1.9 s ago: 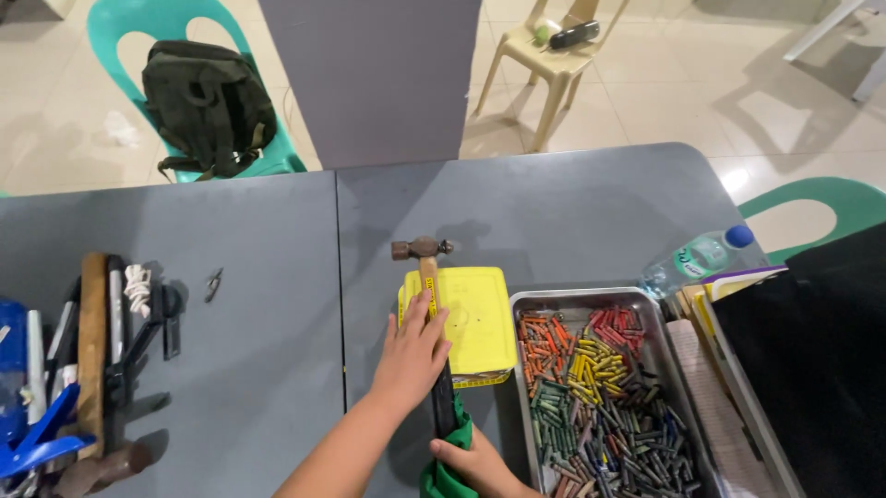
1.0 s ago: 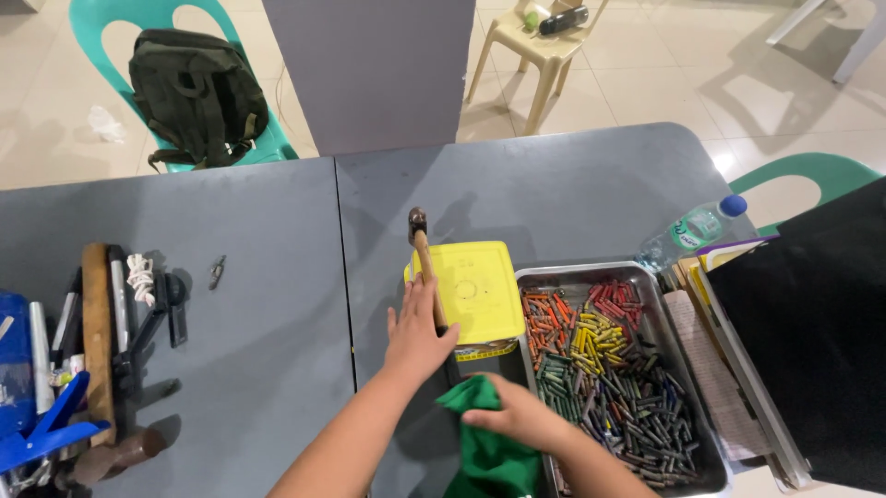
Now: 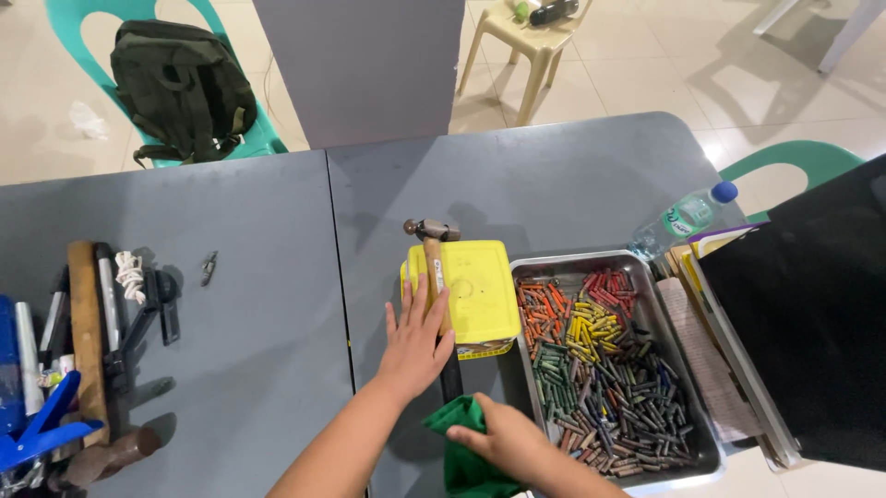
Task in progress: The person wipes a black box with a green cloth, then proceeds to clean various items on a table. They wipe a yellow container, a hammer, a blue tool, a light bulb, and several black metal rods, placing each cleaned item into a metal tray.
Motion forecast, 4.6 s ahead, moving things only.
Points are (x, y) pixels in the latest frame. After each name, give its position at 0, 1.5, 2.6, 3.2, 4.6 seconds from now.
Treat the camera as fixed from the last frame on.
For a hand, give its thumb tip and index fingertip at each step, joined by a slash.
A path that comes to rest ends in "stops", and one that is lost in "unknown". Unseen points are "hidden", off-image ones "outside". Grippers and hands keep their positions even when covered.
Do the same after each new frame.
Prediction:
green cloth: (468, 445) (208, 442) outside (392, 437) (493, 310)
silver metal tube: hidden outside outside (375, 330) (444, 304)
left hand: (449, 333)/(441, 286) (201, 440)/(204, 425) (40, 482)/(42, 466) (335, 367)/(348, 348) (448, 344)/(436, 304)
right hand: (450, 438)/(470, 411) (209, 425)/(226, 378) outside/(70, 485) (388, 456)/(400, 377) (493, 319)/(482, 299)

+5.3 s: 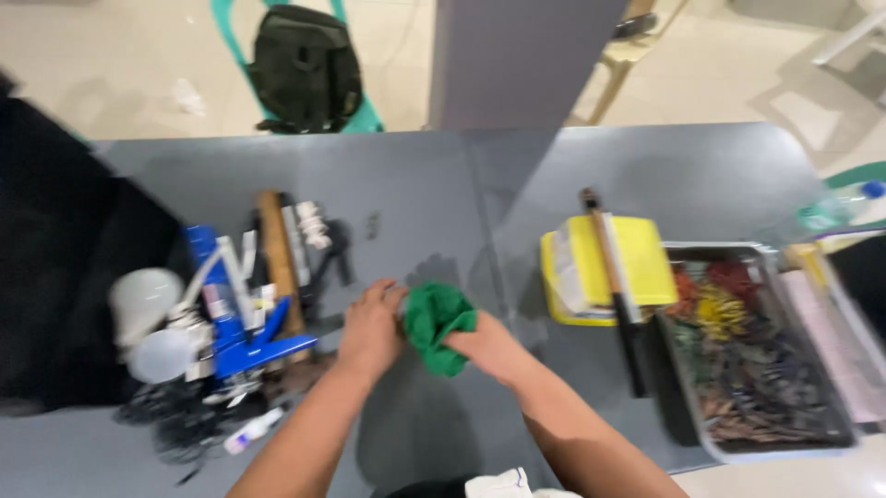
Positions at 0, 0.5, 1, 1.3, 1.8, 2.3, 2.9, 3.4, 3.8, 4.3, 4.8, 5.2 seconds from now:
green cloth: (439, 325) (311, 389) (364, 395) (499, 379) (604, 319) (505, 295) (477, 328) (568, 407) (691, 403) (652, 382) (658, 380) (652, 358)
large wooden-handled hammer: (282, 284) (278, 274) (338, 264) (422, 286) (543, 292) (491, 264) (463, 297) (574, 271) (692, 268) (626, 284) (631, 308) (637, 302)
left hand: (402, 320)/(406, 281) (284, 347)/(293, 335) (275, 353)/(284, 331) (393, 381)/(400, 316) (531, 326)/(527, 277) (480, 268)/(466, 235) (442, 276)/(437, 240) (590, 219)/(535, 92) (642, 306)/(619, 257) (634, 315)/(612, 262) (639, 316)/(625, 274) (626, 313)/(623, 273)
right hand: (443, 329)/(433, 311) (335, 388)/(321, 345) (371, 400)/(365, 355) (477, 393)/(478, 346) (644, 304)/(602, 283) (547, 279)/(557, 250) (454, 342)/(469, 309) (545, 403)/(575, 370) (675, 384)/(693, 361) (637, 368)/(644, 350) (640, 375)/(635, 348) (635, 367)/(657, 319)

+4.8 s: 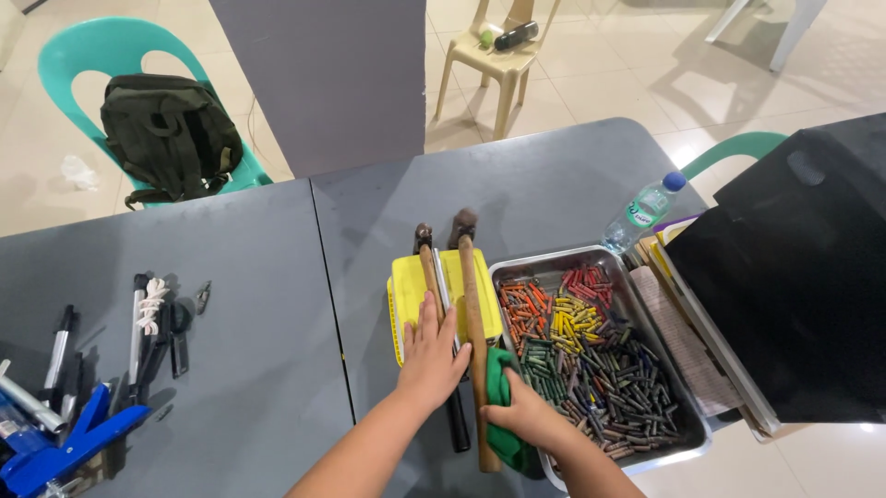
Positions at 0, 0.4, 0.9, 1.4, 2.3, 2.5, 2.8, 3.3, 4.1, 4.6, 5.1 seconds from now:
green cloth: (504, 409) (489, 389) (475, 382) (486, 364) (190, 399) (124, 450) (112, 471) (192, 412) (101, 464) (339, 412) (547, 335)
blue caulking gun: (48, 445) (48, 445) (48, 445) (48, 445) (48, 445) (48, 445) (47, 407) (61, 392) (10, 398) (327, 274) (534, 245)
left hand: (468, 348)/(449, 306) (456, 346)/(447, 306) (454, 345)/(431, 304) (456, 342)/(428, 300) (181, 413)/(209, 397) (91, 450)/(105, 428) (55, 451)/(78, 422) (8, 450)/(13, 400) outside (225, 479)/(246, 411) (446, 389)/(447, 346)
right hand: (480, 410)/(485, 377) (469, 404)/(494, 344) (473, 413)/(481, 346) (478, 389)/(496, 330) (151, 448)/(198, 361) (116, 478)/(128, 414) outside/(119, 444) (180, 437)/(207, 384) outside/(99, 436) (317, 430)/(340, 394) (533, 343)/(545, 319)

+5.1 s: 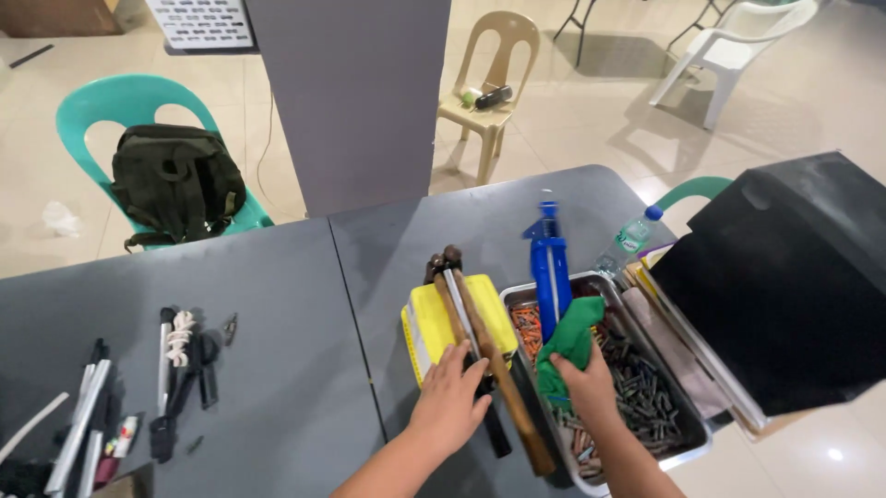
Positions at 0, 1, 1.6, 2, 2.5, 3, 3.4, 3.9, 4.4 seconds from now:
green cloth: (569, 349) (522, 330) (517, 326) (515, 314) (505, 317) (420, 340) (189, 435) (175, 490) outside
blue caulking gun: (550, 270) (488, 274) (481, 283) (481, 279) (484, 264) (483, 289) stops
small gray-brown block: (130, 486) (130, 486) (130, 486) (130, 486) (130, 486) (130, 486) (130, 486) (117, 490) (110, 495)
left hand: (485, 401)/(482, 362) (487, 398)/(479, 362) (491, 394)/(477, 351) (493, 388)/(476, 347) (489, 376)/(468, 328) (386, 375)/(410, 367) (162, 452)/(156, 433) outside/(117, 474) (134, 493)/(156, 466)
right hand: (558, 356)/(565, 335) (516, 339)/(519, 325) (521, 334)/(522, 316) (521, 328)/(520, 306) (519, 338)/(514, 302) (413, 360)/(427, 331) (220, 440)/(277, 377) (170, 497)/(182, 463) outside/(141, 467)

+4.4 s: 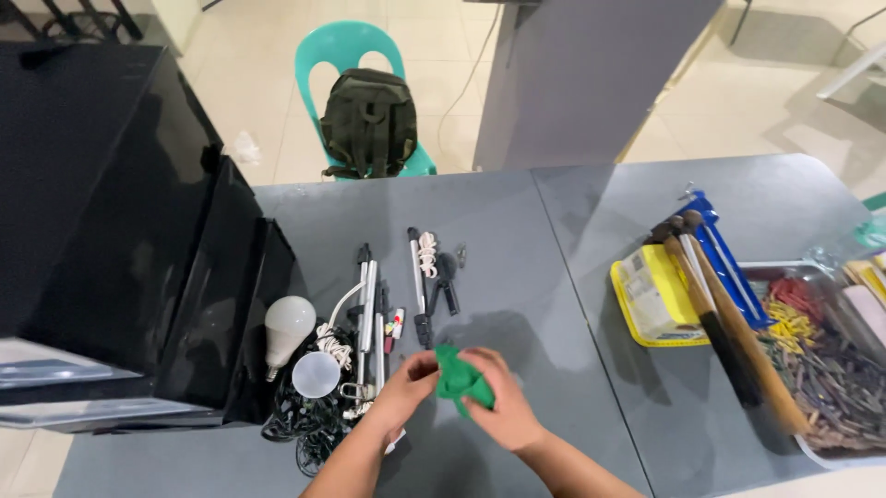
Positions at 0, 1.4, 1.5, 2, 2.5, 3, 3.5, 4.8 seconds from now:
green cloth: (461, 379) (734, 329) (729, 325) (622, 328) (435, 390) (386, 403) (443, 398) (730, 314)
small gray-brown block: (431, 368) (685, 314) (688, 316) (685, 309) stops
small translucent plastic cup: (316, 375) (316, 375) (316, 375) (316, 375) (329, 376) (376, 368) (429, 358) (678, 282)
left hand: (443, 372)/(446, 357) (684, 337)/(689, 299) (683, 342)/(691, 300) (594, 353)/(594, 306) (376, 391)/(352, 336) (378, 419)/(374, 356) (423, 406)/(415, 338) (680, 303)/(647, 254)
right hand: (469, 395)/(472, 351) (740, 348)/(746, 314) (732, 342)/(740, 308) (627, 350)/(627, 310) (442, 402)/(440, 359) (406, 418)/(386, 377) (467, 424)/(436, 401) (739, 341)/(736, 302)

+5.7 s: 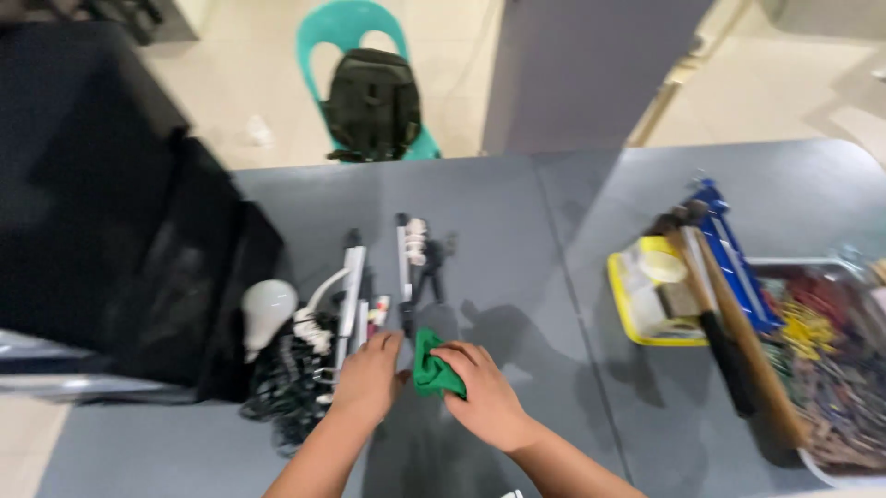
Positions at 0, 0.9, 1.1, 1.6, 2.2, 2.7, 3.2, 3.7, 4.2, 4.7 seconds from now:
green cloth: (436, 365) (376, 393) (384, 365) (443, 363) (737, 337) (753, 323) (750, 325) (531, 336) (366, 388) (415, 356)
bundle of white rope: (312, 331) (308, 328) (323, 329) (426, 328) (697, 310) (722, 294) (730, 283) (713, 288) stops
silver metal tube: (361, 326) (361, 326) (361, 326) (361, 326) (361, 326) (361, 326) (361, 326) (361, 326) (354, 334) (362, 281)
left hand: (406, 376)/(397, 336) (327, 346)/(330, 334) (317, 333)/(305, 320) (422, 346)/(407, 310) (680, 339)/(663, 300) (687, 333)/(683, 301) (688, 332)/(687, 295) (499, 357)/(502, 314) (340, 350)/(340, 317) (355, 332)/(355, 327)
right hand: (452, 392)/(436, 352) (394, 417)/(373, 381) (397, 393)/(384, 348) (439, 383)/(444, 325) (739, 368)/(741, 310) (758, 337)/(765, 294) (752, 345)/(761, 294) (541, 358)/(538, 303) (373, 405)/(361, 357) (409, 364)/(416, 325)

